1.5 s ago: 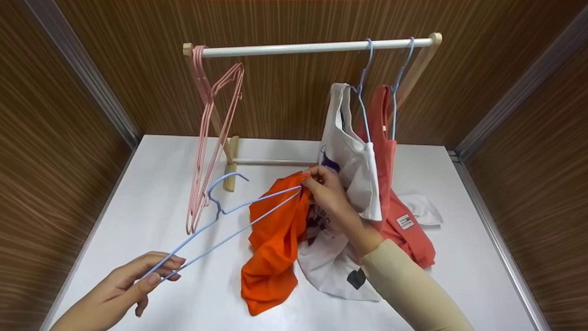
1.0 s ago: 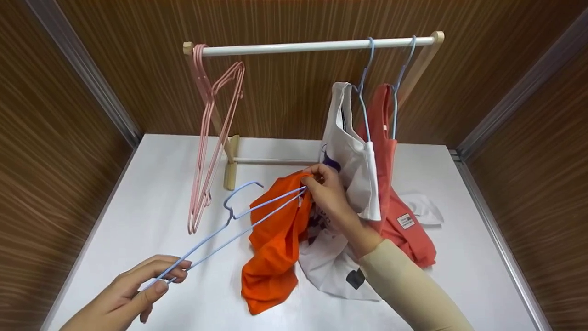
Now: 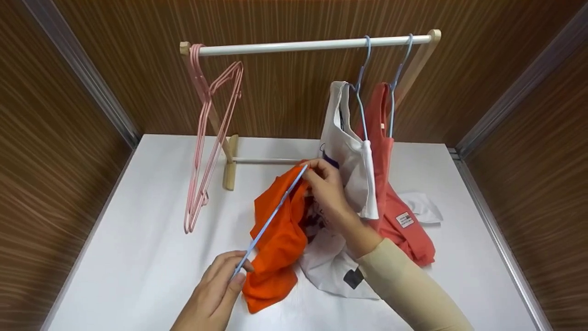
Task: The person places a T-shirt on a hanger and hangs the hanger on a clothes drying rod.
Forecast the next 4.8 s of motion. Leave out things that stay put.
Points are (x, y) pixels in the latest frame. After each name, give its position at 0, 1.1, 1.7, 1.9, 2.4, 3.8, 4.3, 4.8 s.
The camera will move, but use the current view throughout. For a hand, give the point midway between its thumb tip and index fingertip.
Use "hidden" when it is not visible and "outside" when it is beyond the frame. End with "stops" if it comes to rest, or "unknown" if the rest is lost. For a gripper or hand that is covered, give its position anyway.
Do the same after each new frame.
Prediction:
light blue wire hanger: (277, 210) (275, 196) (287, 198) (290, 198) (295, 200) (306, 189) stops
orange T-shirt: (278, 237) (283, 228) (285, 226) (284, 223) (281, 218) (280, 217) (278, 221) (278, 222)
left hand: (254, 268) (269, 245) (285, 233) (286, 228) (297, 234) (280, 262) (281, 271) (271, 263)
right hand: (306, 167) (286, 173) (287, 169) (290, 166) (291, 163) (311, 150) (316, 146) (318, 146)

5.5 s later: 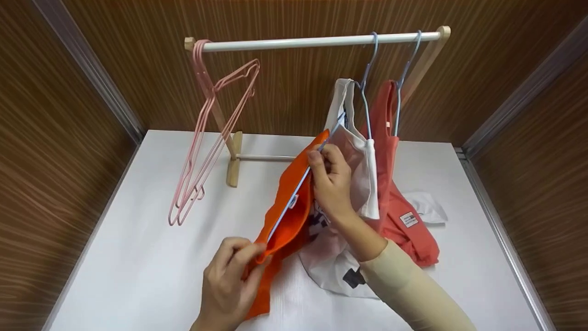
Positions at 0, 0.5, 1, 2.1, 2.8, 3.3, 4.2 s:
light blue wire hanger: (302, 182) (278, 196) (266, 185) (256, 189) (243, 189) (244, 195) (247, 193)
orange T-shirt: (283, 225) (275, 234) (273, 234) (266, 239) (259, 244) (257, 248) (256, 251)
left hand: (273, 248) (276, 228) (265, 228) (251, 242) (237, 240) stops
right hand: (315, 151) (283, 176) (297, 160) (286, 156) (300, 131) (302, 139) (275, 159)

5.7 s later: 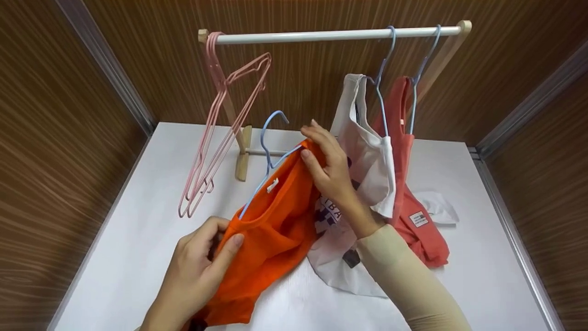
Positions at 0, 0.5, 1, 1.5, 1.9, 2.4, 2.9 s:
light blue wire hanger: (269, 172) (263, 172) (258, 162) (282, 121) (309, 91) (332, 69) (338, 69)
orange T-shirt: (266, 239) (262, 239) (266, 230) (279, 198) (295, 189) (308, 183) (315, 183)
left hand: (247, 234) (236, 235) (241, 227) (271, 185) (300, 153) (328, 124) (336, 119)
right hand: (308, 140) (310, 146) (312, 130) (306, 119) (315, 103) (338, 75) (344, 75)

